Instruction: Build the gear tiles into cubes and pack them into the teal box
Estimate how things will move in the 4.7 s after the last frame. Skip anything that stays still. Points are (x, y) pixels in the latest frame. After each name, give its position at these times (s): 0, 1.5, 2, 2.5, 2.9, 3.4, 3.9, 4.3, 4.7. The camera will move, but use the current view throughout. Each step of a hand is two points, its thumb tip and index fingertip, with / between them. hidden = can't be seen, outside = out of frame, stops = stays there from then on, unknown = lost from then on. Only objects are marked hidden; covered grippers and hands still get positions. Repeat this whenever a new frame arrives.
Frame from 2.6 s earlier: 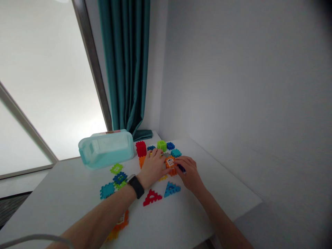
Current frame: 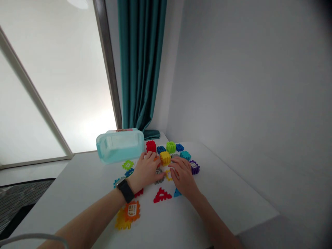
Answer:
solid teal gear tile: (118, 182) (118, 183) (117, 178) (121, 180) (118, 175) (117, 177) (119, 176) (118, 176) (116, 173)
left hand: (164, 173)/(160, 166) (115, 191)/(116, 184) (113, 186)/(114, 179) (114, 183)/(117, 186) (111, 178)/(112, 182) (111, 178)/(113, 182) (115, 186)/(114, 172) (114, 184)/(113, 171) (112, 181)/(110, 168)
right hand: (173, 170)/(168, 168) (126, 189)/(122, 181) (127, 188)/(121, 177) (125, 182)/(120, 179) (126, 182)/(122, 171) (124, 184)/(118, 173) (125, 182)/(120, 175) (127, 181)/(121, 172) (128, 181)/(121, 170)

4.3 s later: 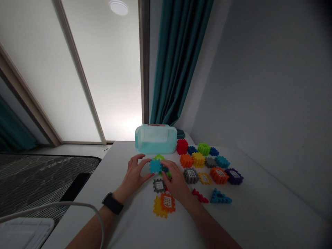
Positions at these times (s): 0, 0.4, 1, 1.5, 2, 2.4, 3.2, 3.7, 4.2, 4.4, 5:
solid teal gear tile: (155, 166) (153, 163) (156, 165) (157, 170) (158, 170) (156, 170) (157, 165) (157, 166) (162, 165) (170, 163) (208, 156)
left hand: (152, 172)/(151, 161) (150, 170)/(149, 157) (153, 173)/(151, 161) (153, 169)/(152, 176) (153, 169)/(152, 177) (153, 171)/(154, 172) (153, 173)/(152, 159) (153, 175)/(153, 161) (157, 173)/(157, 161) (166, 171)/(165, 159) (205, 164)/(201, 154)
right hand: (165, 173)/(160, 163) (166, 173)/(160, 162) (164, 173)/(158, 167) (162, 170)/(160, 167) (163, 168)/(161, 166) (164, 173)/(160, 172) (164, 173)/(160, 164) (163, 174)/(159, 167) (167, 172)/(163, 165) (176, 169)/(172, 163) (214, 162)/(210, 156)

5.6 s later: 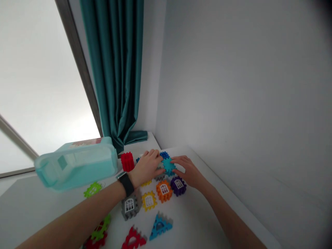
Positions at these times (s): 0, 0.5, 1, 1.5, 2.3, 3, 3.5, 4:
left hand: (164, 171)/(162, 164) (169, 169)/(167, 163) (169, 171)/(166, 166) (168, 172)/(167, 166) (168, 173)/(166, 166) (164, 169)/(162, 167) (147, 173)/(146, 170) (112, 184)/(114, 181)
right hand: (174, 170)/(170, 164) (178, 168)/(174, 163) (177, 171)/(172, 166) (176, 171)/(172, 167) (176, 172)/(171, 167) (178, 168)/(172, 164) (162, 173)/(155, 170) (132, 184)/(126, 182)

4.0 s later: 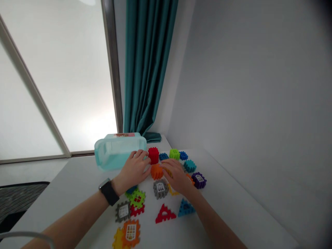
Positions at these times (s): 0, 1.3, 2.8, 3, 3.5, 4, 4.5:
blue four-pane gear tile: (132, 189) (126, 181) (135, 181) (134, 188) (134, 184) (132, 188) (127, 184)
left hand: (150, 167)/(150, 165) (123, 188)/(127, 177) (129, 196)/(129, 186) (129, 195)/(128, 180) (133, 196)/(126, 190) (131, 196)/(128, 180) (128, 191)/(123, 178)
right hand: (164, 170)/(158, 168) (138, 188)/(132, 180) (142, 182)/(141, 176) (141, 185)/(137, 179) (140, 184)/(142, 178) (139, 187)/(137, 180) (137, 190)/(131, 184)

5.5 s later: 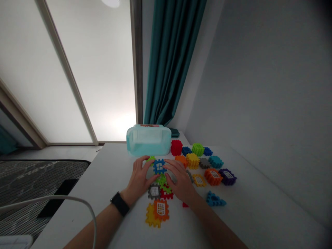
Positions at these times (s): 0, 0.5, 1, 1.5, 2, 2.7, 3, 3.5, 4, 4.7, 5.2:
blue four-pane gear tile: (159, 167) (168, 163) (190, 144) (191, 141) (189, 145) stops
lime green four-pane gear tile: (151, 160) (151, 160) (151, 160) (151, 160) (151, 160) (151, 160) (151, 160) (151, 160) (152, 160) (152, 161) (165, 151)
left hand: (157, 174)/(155, 161) (165, 172)/(163, 161) (177, 153)/(178, 146) (178, 156)/(182, 153) (179, 156)/(185, 153) (178, 155)/(182, 153) (176, 154)/(180, 152) (165, 154)/(167, 152) (149, 164)/(152, 160) (148, 164)/(151, 159) (158, 155)/(164, 149)
right hand: (167, 173)/(162, 167) (172, 171)/(168, 165) (190, 153)/(188, 148) (193, 149)/(192, 145) (191, 152)/(188, 147) (191, 153)/(187, 147) (192, 151)/(188, 145) (186, 150)/(180, 146) (170, 168)/(166, 171) (168, 172)/(167, 174) (176, 153)/(171, 152)

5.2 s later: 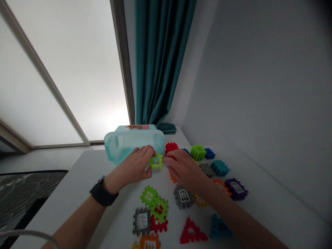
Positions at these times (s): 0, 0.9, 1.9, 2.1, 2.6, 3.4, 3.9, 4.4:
lime green four-pane gear tile: (156, 162) (167, 160) (164, 158) (163, 158) (165, 159) (168, 161) (164, 159) (175, 158)
left hand: (147, 169)/(154, 160) (164, 173)/(165, 152) (161, 166)/(158, 153) (161, 165)/(158, 152) (162, 167)/(159, 154) (160, 157)/(162, 164) (163, 168)/(159, 154) (166, 168)/(163, 157)
right hand: (170, 166)/(163, 165) (172, 158)/(170, 151) (173, 165)/(168, 156) (172, 166)/(166, 159) (171, 168)/(167, 160) (175, 159)/(172, 161) (171, 168)/(168, 162) (178, 165)/(174, 158)

